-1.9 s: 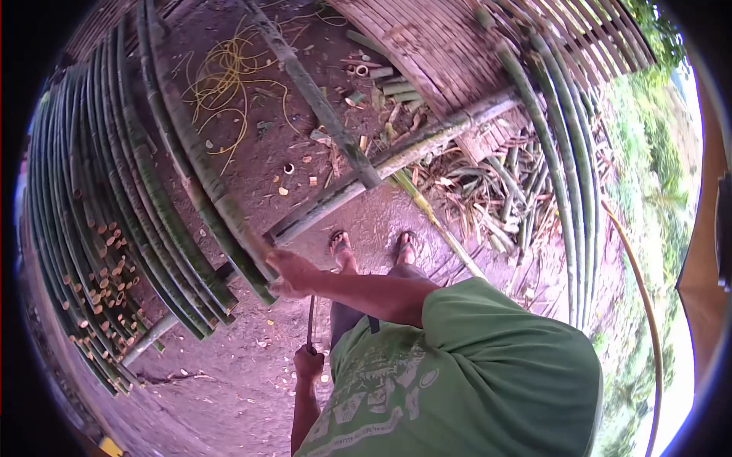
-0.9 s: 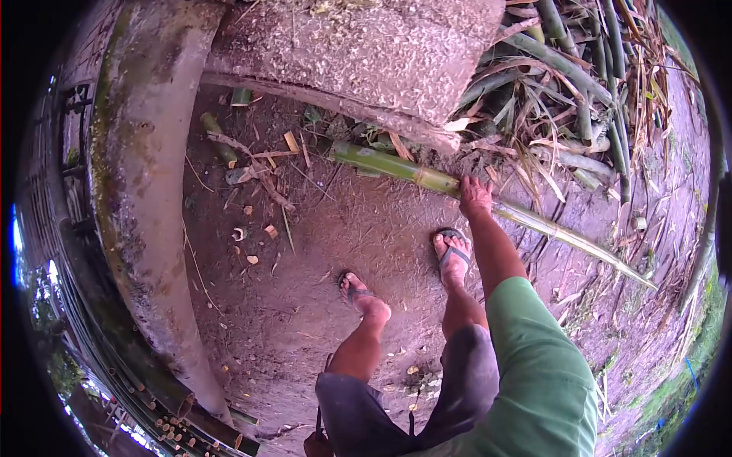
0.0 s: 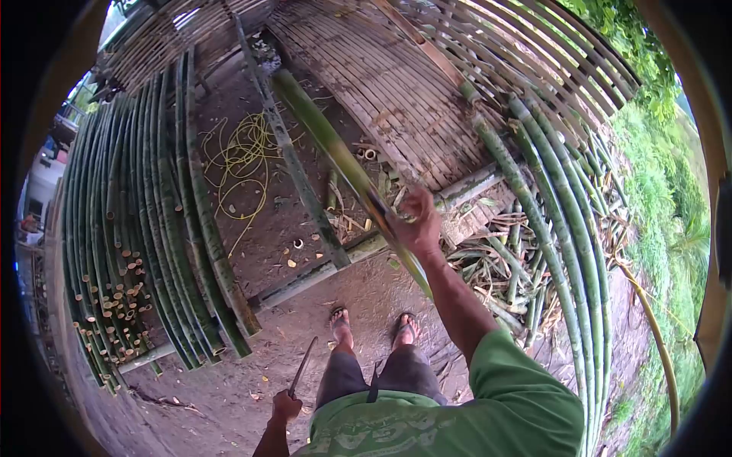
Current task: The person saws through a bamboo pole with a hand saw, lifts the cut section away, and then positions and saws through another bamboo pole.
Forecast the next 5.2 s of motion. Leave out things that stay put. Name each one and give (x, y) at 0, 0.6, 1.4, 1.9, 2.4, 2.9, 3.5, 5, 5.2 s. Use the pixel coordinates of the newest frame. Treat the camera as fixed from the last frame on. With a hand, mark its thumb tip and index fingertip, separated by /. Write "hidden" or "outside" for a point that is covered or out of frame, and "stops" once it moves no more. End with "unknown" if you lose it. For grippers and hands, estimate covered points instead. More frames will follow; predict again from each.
hand saw: (303, 366) (294, 395) (276, 353) (286, 357) (271, 354) (263, 365) (196, 288) (355, 247) (367, 244)
yellow-green bamboo pole: (360, 183) (344, 160) (192, 114) (221, 103) (232, 94) (257, 90) (248, 82) (312, 124) (315, 126)
left hand: (299, 401)/(293, 401) (290, 429)/(282, 429) (279, 383)/(276, 381) (282, 378)/(281, 382) (268, 376)/(265, 379) (250, 398)/(247, 399) (191, 357)/(180, 359) (300, 282)/(292, 281) (312, 279)/(305, 279)
right hand: (394, 217)/(413, 191) (430, 309)/(440, 296) (323, 231)/(344, 224) (293, 173)/(320, 138) (315, 198)/(337, 179) (322, 199)/(342, 174) (301, 211)/(316, 162) (393, 240)/(402, 258) (399, 236)/(406, 255)

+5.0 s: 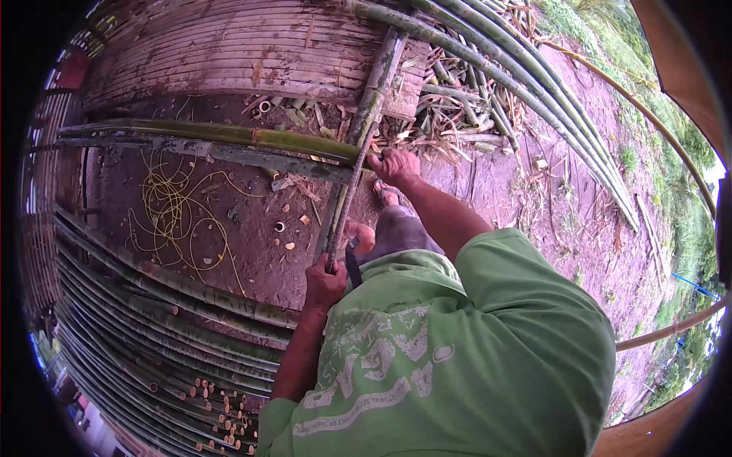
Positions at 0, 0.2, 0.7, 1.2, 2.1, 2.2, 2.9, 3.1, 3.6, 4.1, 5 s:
hand saw: (351, 192) (356, 180) (391, 183) (438, 194) (434, 194) (436, 196) (443, 187) (444, 169) (446, 162) (448, 174) (433, 152)
yellow-green bamboo pole: (234, 135) (233, 133) (263, 131) (302, 133) (307, 132) (311, 129) (309, 126) (309, 128) (313, 129) (302, 129) (307, 125)
left hand: (341, 261)/(334, 267) (344, 249)/(338, 254) (379, 253)/(373, 258) (429, 259)/(425, 263) (428, 253)/(426, 255) (429, 258)/(426, 262) (436, 255)/(433, 254) (438, 226)/(434, 226) (440, 219)/(437, 219) (442, 232)/(438, 230) (422, 216)/(416, 219)
right hand: (371, 157)/(387, 163) (372, 150)/(388, 159) (418, 174)/(416, 162) (440, 175)/(438, 169) (439, 178)/(436, 173) (440, 174)/(438, 171) (440, 172)/(438, 166) (440, 173)/(438, 168) (442, 175)/(440, 170) stops

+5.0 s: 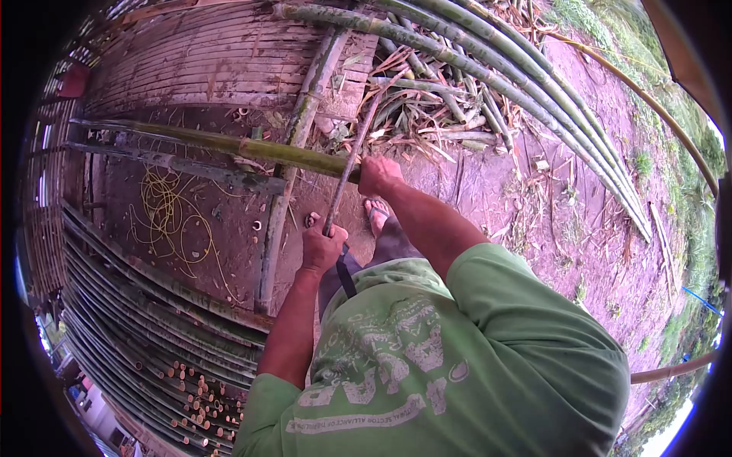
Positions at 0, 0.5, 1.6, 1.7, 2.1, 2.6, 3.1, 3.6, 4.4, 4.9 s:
hand saw: (351, 158) (330, 206) (324, 221) (320, 221) (349, 161) (326, 217) (351, 156) (350, 166) (345, 206) (330, 237)
yellow-green bamboo pole: (223, 143) (226, 146) (219, 151) (221, 151) (223, 152) (219, 151) (220, 149) (216, 155) (220, 148) (203, 157)
short bamboo piece: hidden hidden hidden hidden hidden hidden hidden hidden (364, 178) (498, 197)
left hand: (335, 228)/(331, 231) (309, 271)/(307, 271) (310, 291)/(301, 295) (305, 286)/(298, 289) (340, 217)/(337, 214) (311, 287)/(309, 290) (339, 205)/(338, 207) (340, 215)/(340, 216) (331, 267)/(327, 260) (314, 279)/(312, 278)
right hand: (371, 185)/(371, 177) (367, 190)/(367, 186) (363, 191)/(363, 186) (363, 191)/(362, 185) (364, 191)/(363, 186) (365, 190)/(365, 184) (362, 185)/(363, 178) (359, 195)/(360, 188) (361, 189)/(367, 180) (484, 201)/(490, 192)

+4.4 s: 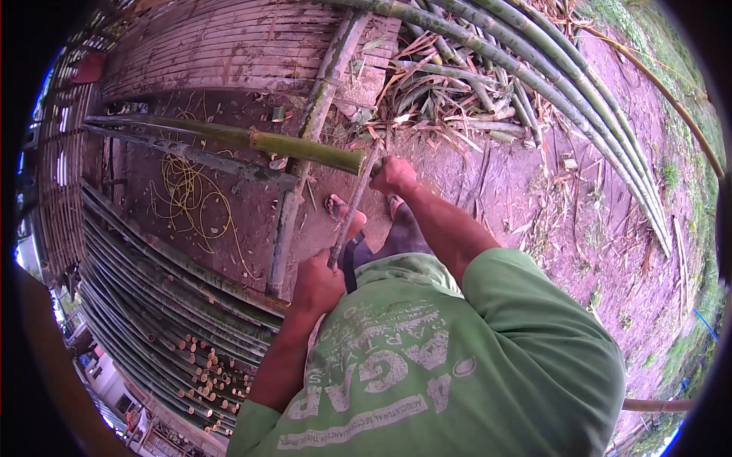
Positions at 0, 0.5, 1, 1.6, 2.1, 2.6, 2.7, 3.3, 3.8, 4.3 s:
hand saw: (355, 203) (340, 230) (332, 250) (298, 296) (272, 332) (235, 326) (233, 326) (242, 345) (230, 309) (231, 294)
yellow-green bamboo pole: (232, 136) (214, 146) (214, 146) (214, 146) (196, 150) (170, 188) (167, 184) (159, 209) (176, 260) (170, 259)
short bamboo piece: (380, 169) (521, 197) hidden hidden hidden hidden hidden hidden hidden hidden
left hand: (335, 265)/(333, 257) (322, 271)/(320, 269) (322, 296)/(317, 292) (323, 310)/(317, 310) (294, 382)/(286, 387) (275, 365)/(275, 371) (270, 363)/(269, 366) (284, 375)/(286, 382) (263, 336)/(265, 338) (245, 331)/(241, 324)
right hand: (376, 181)/(383, 172) (505, 200)/(513, 191) unknown

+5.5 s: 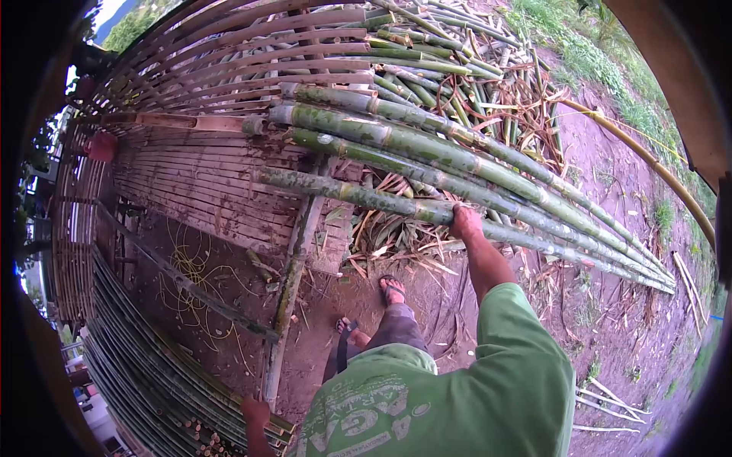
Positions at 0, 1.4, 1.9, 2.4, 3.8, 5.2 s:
hand saw: (260, 371) (254, 371) (257, 377) (260, 371) (258, 352) (268, 344)
long dark green bamboo pole: (452, 215) (228, 309) (318, 326) (246, 313) (269, 327) (275, 344)
left hand: (261, 401)/(257, 398) (271, 404)/(268, 403) (267, 393)/(264, 395) (274, 391)/(270, 389) (279, 377)/(276, 375) (267, 380)/(265, 382)
right hand: (455, 225)/(456, 214) (216, 298)/(208, 275) (441, 341)/(438, 324) (309, 312)/(315, 292) (430, 355)/(432, 334) (332, 337)/(337, 320)

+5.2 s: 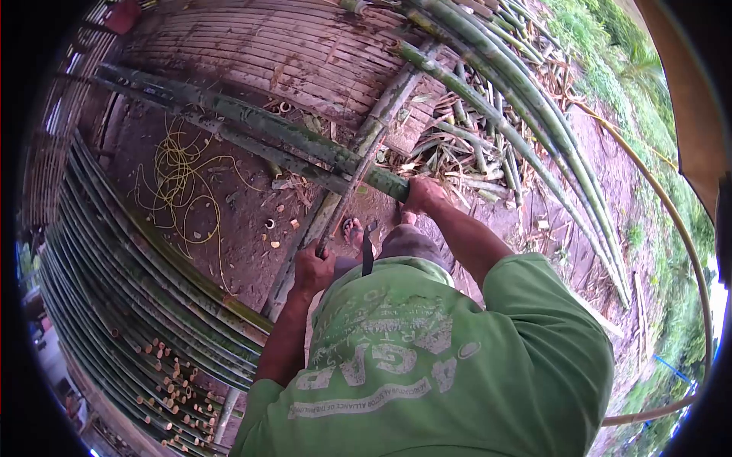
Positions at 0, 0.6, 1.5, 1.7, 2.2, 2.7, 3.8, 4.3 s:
hand saw: (347, 197) (362, 181) (375, 262) (374, 268) (375, 253) (400, 212) (380, 253) (387, 227)
long dark green bamboo pole: (383, 183) (388, 186) (399, 231) (398, 232) (394, 233) stops
left hand: (328, 251)/(322, 255) (336, 237)/(334, 238) (358, 324)/(353, 324) (354, 331)/(349, 333) (357, 310)/(352, 312) (378, 261)/(375, 262) (372, 307)/(367, 308) (373, 280)/(369, 279)
right hand: (408, 208)/(413, 193) (411, 206)/(412, 195) (417, 248)/(419, 236) (415, 249)/(417, 238) (412, 247)/(411, 231) stops

